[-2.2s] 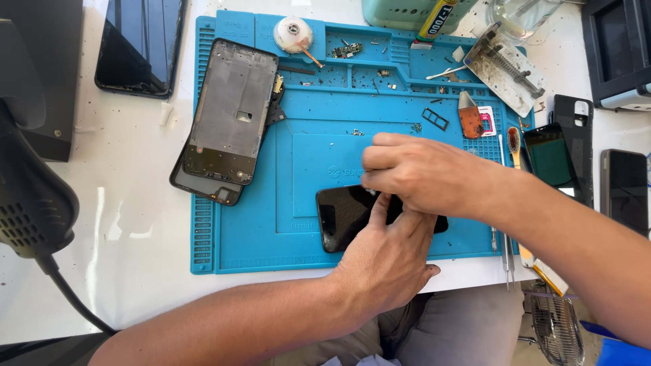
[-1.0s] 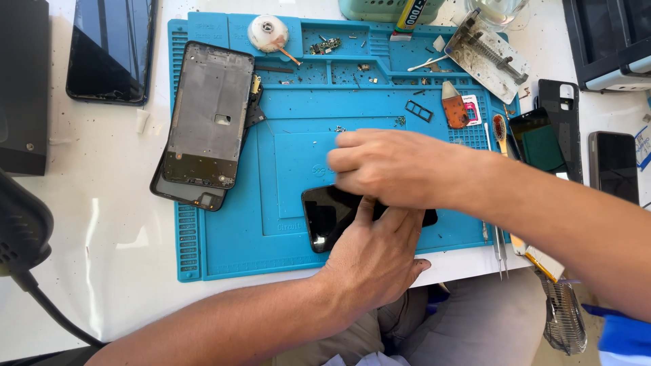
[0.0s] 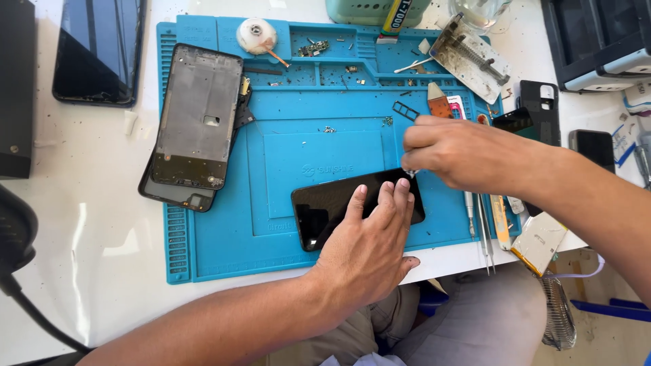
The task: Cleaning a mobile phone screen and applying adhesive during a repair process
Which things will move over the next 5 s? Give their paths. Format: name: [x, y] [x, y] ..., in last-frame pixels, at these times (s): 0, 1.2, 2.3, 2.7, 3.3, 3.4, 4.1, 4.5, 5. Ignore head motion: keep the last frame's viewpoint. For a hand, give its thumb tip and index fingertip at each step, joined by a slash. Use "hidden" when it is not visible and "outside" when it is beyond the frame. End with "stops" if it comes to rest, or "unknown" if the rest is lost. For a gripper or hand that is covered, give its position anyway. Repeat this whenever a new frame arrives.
crumpled white tissue: [410, 172] [410, 164] [355, 141] [414, 157] [327, 178] [314, 174] [523, 64] outside outside
right hand: [427, 160]/[406, 165] [414, 160]/[406, 158] [360, 145]/[351, 139] [410, 162]/[397, 155] [326, 176]/[330, 183] [316, 165]/[310, 171] [522, 65]/[527, 37] outside outside

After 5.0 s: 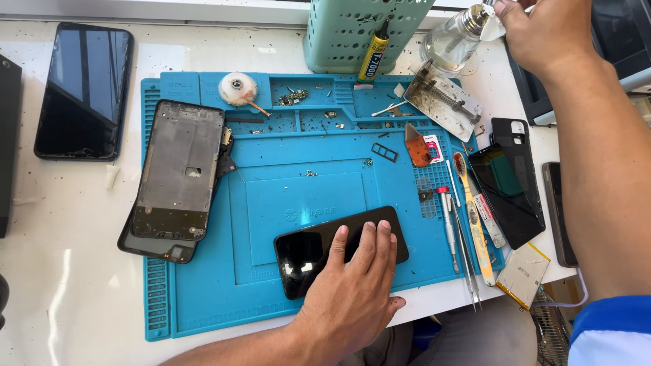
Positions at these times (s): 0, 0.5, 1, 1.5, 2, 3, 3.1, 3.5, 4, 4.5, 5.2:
crumpled white tissue: [494, 24] [488, 29] [484, 84] [458, 172] [400, 208] [317, 225] [302, 230] [314, 227] [318, 225] [299, 233] [379, 206]
right hand: [503, 1]/[512, 3] [511, 19]/[514, 22] [499, 66]/[505, 54] [463, 171]/[461, 145] [400, 206]/[390, 197] [313, 222]/[319, 225] [301, 222]/[294, 226] [318, 224]/[311, 226] [322, 230]/[331, 226] [301, 231]/[303, 232] [381, 205]/[371, 202]

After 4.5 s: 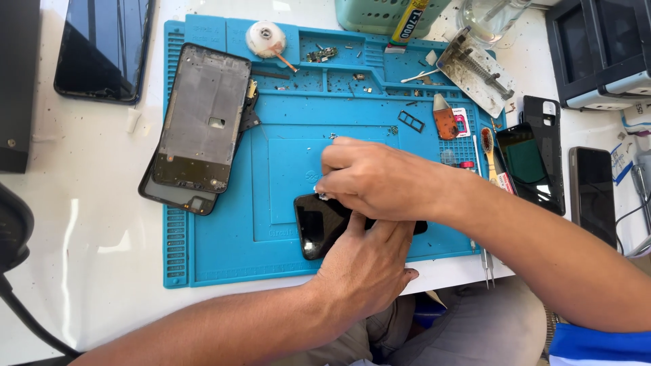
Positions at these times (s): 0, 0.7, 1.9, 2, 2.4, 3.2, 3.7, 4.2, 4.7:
crumpled white tissue: [322, 193] [405, 172] [344, 188] [360, 184] [387, 179] [410, 170] [398, 181] [421, 180] [427, 197]
right hand: [325, 191]/[326, 193] [408, 171]/[397, 168] [345, 179]/[342, 188] [360, 180]/[350, 180] [384, 173]/[375, 172] [410, 166]/[401, 163] [398, 176]/[390, 174] [421, 172]/[410, 168] [423, 182]/[421, 177]

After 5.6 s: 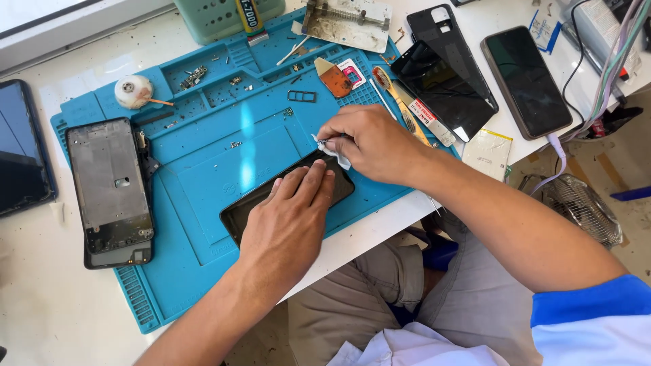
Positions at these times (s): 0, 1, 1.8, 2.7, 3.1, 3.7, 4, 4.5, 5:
crumpled white tissue: [334, 151] [357, 203] [344, 206] [299, 231] [257, 251] [318, 246] [345, 201] [326, 210] [277, 235]
left hand: [311, 209]/[331, 171] [322, 201]/[325, 180] [309, 209]/[330, 178] [297, 209]/[326, 177] stops
right hand: [329, 141]/[319, 142] [361, 194]/[351, 186] [349, 195]/[338, 193] [305, 219]/[294, 223] [265, 244]/[253, 244] [326, 242]/[321, 226] [355, 199]/[350, 192] [330, 205]/[328, 208] [288, 234]/[278, 238]

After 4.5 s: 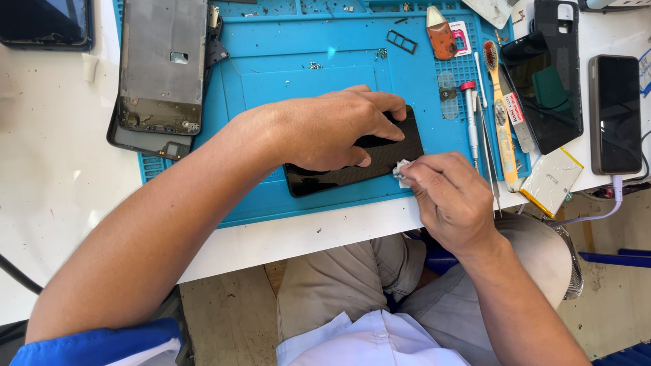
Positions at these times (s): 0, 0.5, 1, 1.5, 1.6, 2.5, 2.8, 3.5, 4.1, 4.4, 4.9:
crumpled white tissue: [403, 173] [349, 181] [302, 195] [356, 186] [328, 190] [424, 172] [368, 181] [382, 178] [344, 189] [377, 169] [411, 177]
right hand: [409, 169]/[407, 171] [362, 184]/[350, 184] [312, 199]/[304, 199] [369, 184]/[357, 183] [340, 194]/[332, 192] [439, 166]/[433, 163] [372, 183]/[373, 178] [388, 177]/[387, 173] [362, 193]/[350, 194] [388, 177]/[380, 174] [418, 185]/[414, 180]

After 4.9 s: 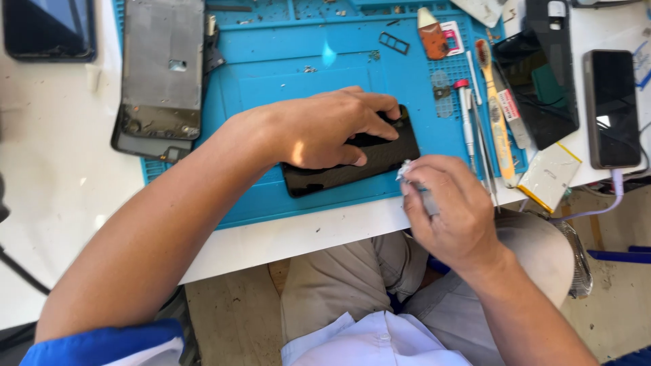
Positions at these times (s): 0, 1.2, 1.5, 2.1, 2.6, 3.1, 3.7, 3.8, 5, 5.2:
crumpled white tissue: [406, 174] [342, 195] [301, 196] [410, 162] [323, 189] [429, 161] [380, 177] [390, 172] [412, 161] [434, 161]
right hand: [412, 181]/[409, 176] [354, 199]/[347, 191] [319, 195]/[303, 199] [413, 163]/[407, 163] [335, 190]/[323, 191] [432, 159]/[425, 153] [387, 180]/[379, 176] [394, 179]/[388, 173] [411, 166]/[411, 163] [435, 163]/[432, 159]

